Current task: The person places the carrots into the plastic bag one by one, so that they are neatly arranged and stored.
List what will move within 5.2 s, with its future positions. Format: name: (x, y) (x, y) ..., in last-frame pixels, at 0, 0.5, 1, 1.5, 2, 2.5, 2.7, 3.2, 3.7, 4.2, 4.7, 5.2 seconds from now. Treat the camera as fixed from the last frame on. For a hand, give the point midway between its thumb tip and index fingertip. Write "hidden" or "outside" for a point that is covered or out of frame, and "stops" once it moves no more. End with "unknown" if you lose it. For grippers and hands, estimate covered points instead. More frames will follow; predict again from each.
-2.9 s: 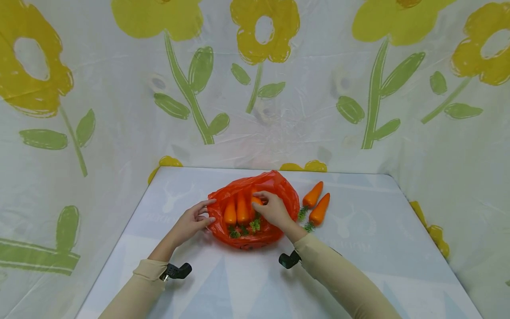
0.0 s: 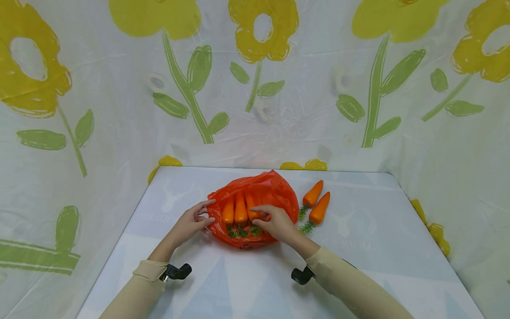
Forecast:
right hand: (250, 217) (257, 214) (265, 214) (273, 212) (282, 212) (290, 212) (294, 211) (303, 211) (312, 211) (318, 209) (313, 211) (318, 214)

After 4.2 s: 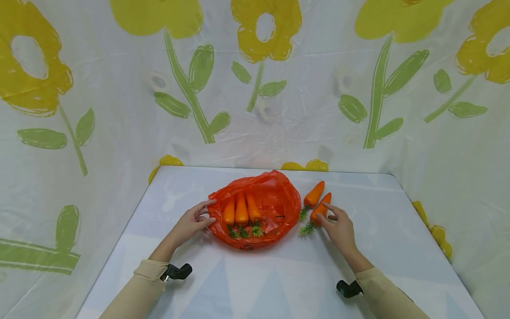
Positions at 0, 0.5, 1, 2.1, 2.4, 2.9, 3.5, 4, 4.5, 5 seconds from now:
orange toy carrot: (321, 209) (321, 208) (323, 210) (340, 211) (342, 211) (339, 210) (333, 208) (327, 208) (320, 206) (315, 207)
right hand: (319, 210) (314, 212) (319, 214) (338, 217) (340, 217) (339, 214) (332, 214) (326, 214) (321, 213) (316, 213)

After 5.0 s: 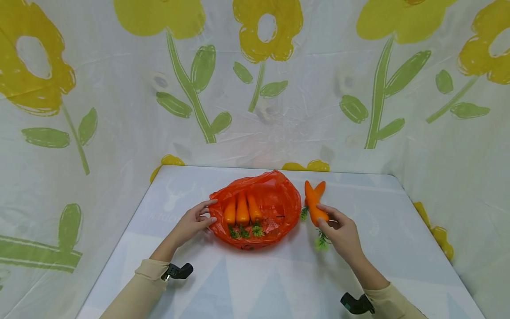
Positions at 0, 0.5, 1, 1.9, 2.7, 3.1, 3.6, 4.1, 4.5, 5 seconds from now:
orange toy carrot: (315, 206) (308, 207) (299, 208) (278, 213) (264, 209) stops
right hand: (317, 213) (311, 216) (302, 218) (280, 221) (262, 210) (257, 207) (258, 203) (261, 206) (258, 209) (259, 212)

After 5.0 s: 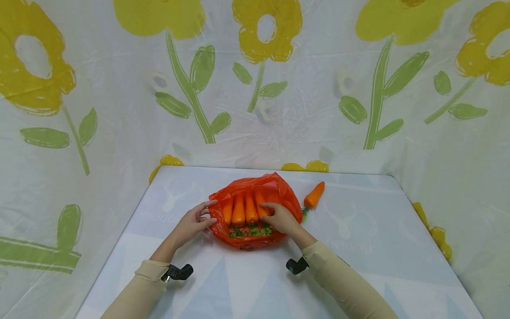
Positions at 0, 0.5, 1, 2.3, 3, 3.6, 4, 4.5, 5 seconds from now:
right hand: (258, 212) (259, 211) (260, 211) (269, 217) (282, 216) (293, 215) (300, 212) (311, 204) (311, 200)

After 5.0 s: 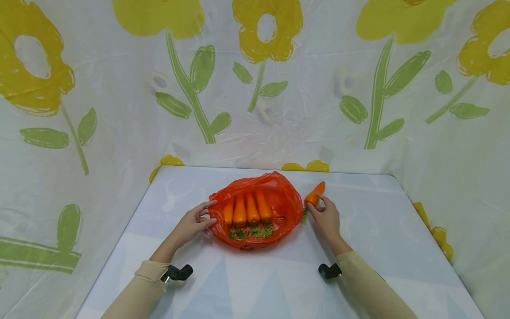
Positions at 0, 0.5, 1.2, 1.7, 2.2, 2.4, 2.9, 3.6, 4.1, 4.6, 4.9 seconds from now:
orange toy carrot: (315, 195) (315, 195) (315, 196) (321, 202) (327, 210) (328, 212) (329, 212) (330, 212) (330, 210) (326, 209) (324, 209)
right hand: (311, 200) (309, 196) (309, 200) (318, 209) (324, 218) (325, 220) (325, 220) (328, 218) (329, 216) (326, 215) (324, 215)

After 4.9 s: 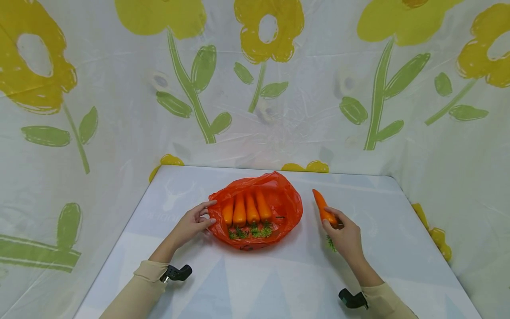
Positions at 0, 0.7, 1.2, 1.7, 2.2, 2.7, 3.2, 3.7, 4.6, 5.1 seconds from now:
orange toy carrot: (324, 209) (318, 208) (313, 208) (306, 206) (298, 207) (284, 212) (274, 212) (266, 210) (266, 203) (272, 200)
right hand: (323, 216) (319, 214) (315, 215) (310, 215) (301, 217) (286, 222) (275, 220) (265, 216) (263, 204) (268, 200)

